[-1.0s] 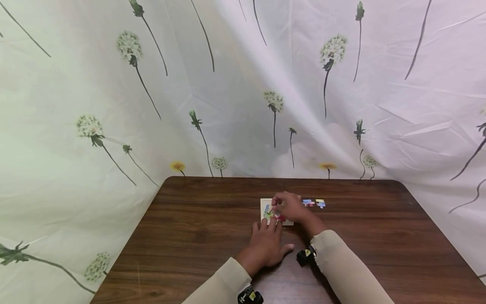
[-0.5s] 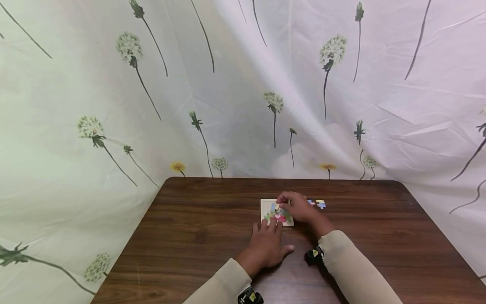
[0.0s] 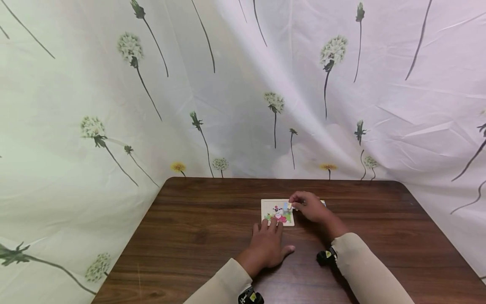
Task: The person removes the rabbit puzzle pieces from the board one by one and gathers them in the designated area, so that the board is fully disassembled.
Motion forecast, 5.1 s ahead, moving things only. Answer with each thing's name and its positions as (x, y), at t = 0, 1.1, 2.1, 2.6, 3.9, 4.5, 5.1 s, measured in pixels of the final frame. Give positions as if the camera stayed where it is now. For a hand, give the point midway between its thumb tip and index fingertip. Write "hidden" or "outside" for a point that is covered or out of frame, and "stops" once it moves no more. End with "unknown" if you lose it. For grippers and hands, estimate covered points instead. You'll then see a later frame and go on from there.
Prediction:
light blue and yellow puzzle piece: (288, 206) (299, 213) (297, 215) (296, 215) hidden hidden hidden
right hand: (281, 204) (292, 210) (290, 215) (290, 213) (270, 210) stops

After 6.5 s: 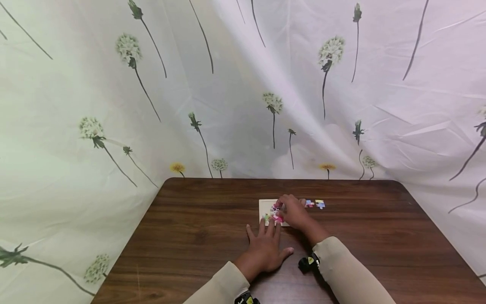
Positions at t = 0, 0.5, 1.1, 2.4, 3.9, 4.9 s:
white and magenta rabbit face puzzle piece: (276, 209) (276, 209) (277, 208) (296, 208) (310, 215) (310, 215)
right hand: (265, 210) (266, 206) (267, 205) (287, 204) (301, 209) (299, 212)

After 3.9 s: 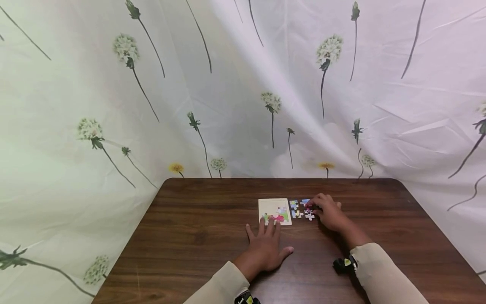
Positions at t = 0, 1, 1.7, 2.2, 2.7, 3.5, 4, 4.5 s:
right hand: (300, 208) (299, 211) (289, 208) (282, 208) (276, 209) stops

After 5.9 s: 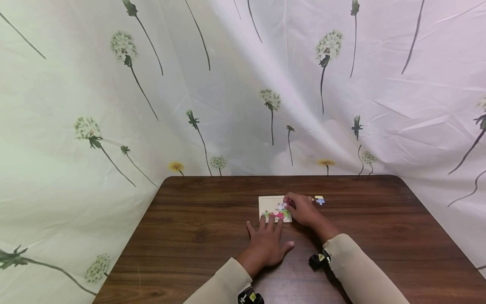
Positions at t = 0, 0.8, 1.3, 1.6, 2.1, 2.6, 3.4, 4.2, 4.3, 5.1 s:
pale blue and white puzzle piece: (283, 207) (286, 206) (297, 206) (302, 206) (312, 206) (321, 208) stops
right hand: (274, 205) (280, 202) (291, 203) (296, 203) (308, 204) (315, 205) (314, 209) (314, 207) (314, 206) (304, 202)

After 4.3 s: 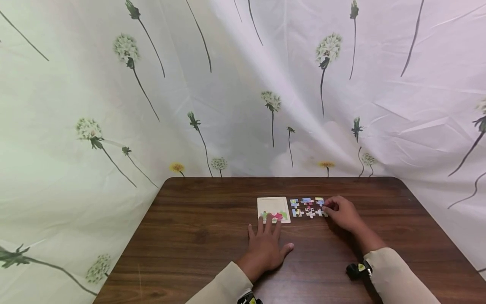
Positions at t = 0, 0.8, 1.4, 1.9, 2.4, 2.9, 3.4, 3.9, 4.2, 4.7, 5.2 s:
left hand: (277, 231) (259, 215) (252, 212) stops
right hand: (314, 208) (305, 203) (289, 203) (274, 203) (263, 206) (257, 212) (258, 214) stops

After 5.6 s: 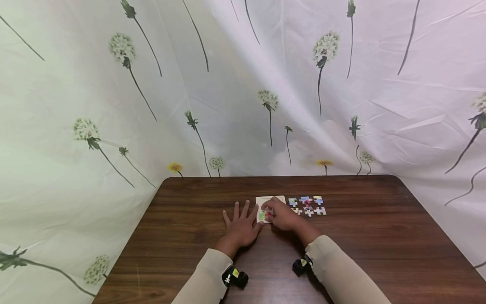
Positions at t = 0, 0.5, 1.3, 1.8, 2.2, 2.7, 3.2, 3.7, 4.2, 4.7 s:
green corner puzzle piece: (261, 215) (262, 216) (262, 215) (263, 214) (263, 214) (263, 213) (264, 211) (269, 211) (280, 212) (289, 212)
right hand: (255, 213) (255, 215) (254, 214) (254, 212) (255, 211) (255, 209) (257, 207) (261, 206) (273, 207) (282, 208)

